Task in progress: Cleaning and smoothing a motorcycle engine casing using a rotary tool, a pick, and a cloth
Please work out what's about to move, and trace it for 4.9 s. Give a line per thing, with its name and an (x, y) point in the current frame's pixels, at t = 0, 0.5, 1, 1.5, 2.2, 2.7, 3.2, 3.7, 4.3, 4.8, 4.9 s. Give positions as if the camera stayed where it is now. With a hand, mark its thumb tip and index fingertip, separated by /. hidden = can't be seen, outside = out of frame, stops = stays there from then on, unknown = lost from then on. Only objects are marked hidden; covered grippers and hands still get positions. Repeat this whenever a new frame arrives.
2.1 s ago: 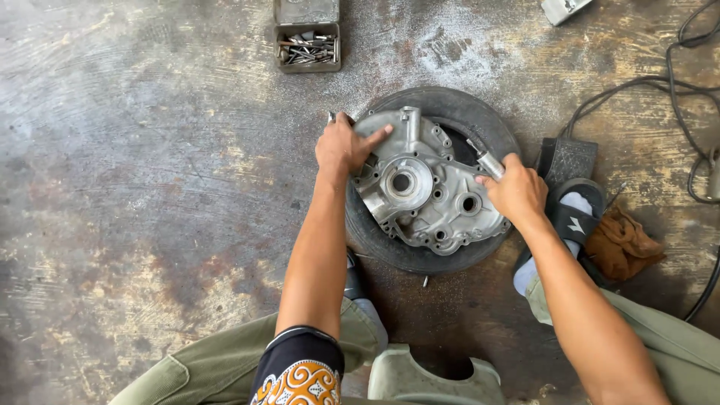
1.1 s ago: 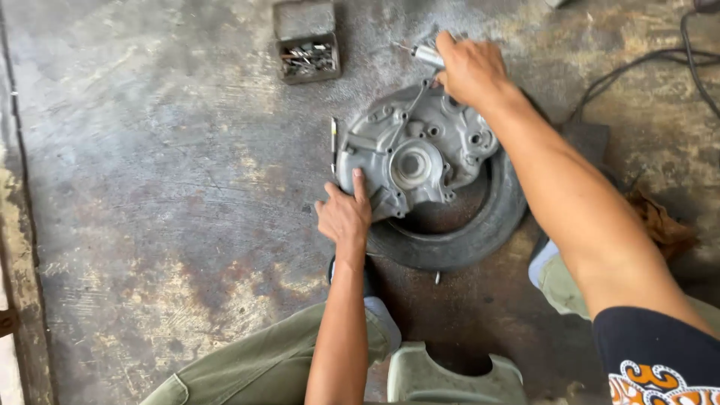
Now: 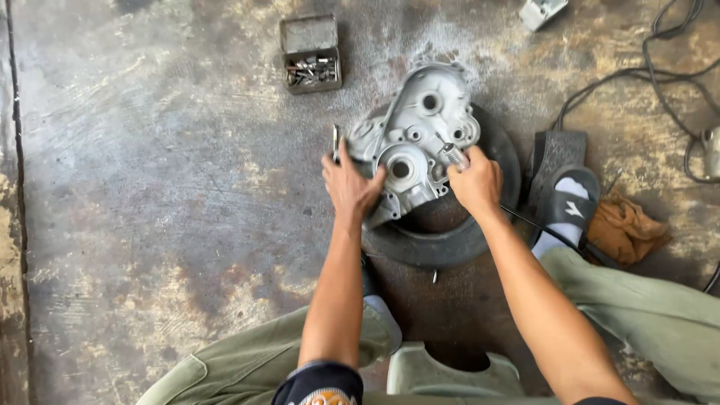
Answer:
silver engine casing: (408, 142) (390, 139) stops
silver rotary tool handpiece: (459, 160) (450, 182) (442, 194) (437, 194) stops
left hand: (383, 168)/(344, 138) (367, 166)/(331, 162) (371, 163)/(334, 161) stops
right hand: (456, 166)/(464, 161) (441, 188)/(453, 169) (442, 204)/(448, 187) (435, 203)/(439, 191) stops

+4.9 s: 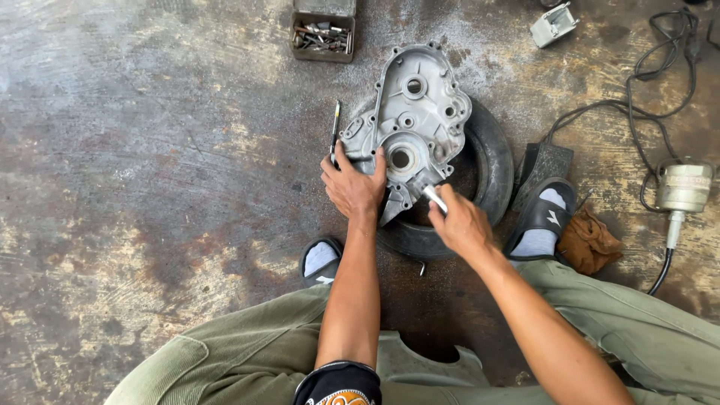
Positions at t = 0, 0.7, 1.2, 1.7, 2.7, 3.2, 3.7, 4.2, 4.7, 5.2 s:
silver engine casing: (405, 130) (405, 131) (403, 131) (405, 131) (376, 146) stops
silver rotary tool handpiece: (435, 198) (439, 193) (433, 198) (437, 196) (457, 182) (441, 184) (436, 184) (433, 182) stops
left hand: (382, 152)/(339, 143) (382, 150)/(340, 142) (381, 153)/(338, 144) (382, 153)/(340, 143) (372, 179)/(322, 191) (373, 164)/(318, 170) (379, 141)/(329, 155) stops
right hand: (434, 205)/(438, 197) (436, 202)/(441, 192) (431, 206)/(434, 195) (434, 205)/(439, 193) (453, 190)/(457, 168) (440, 192)/(441, 174) (435, 190)/(436, 180) (429, 187)/(431, 177) stops

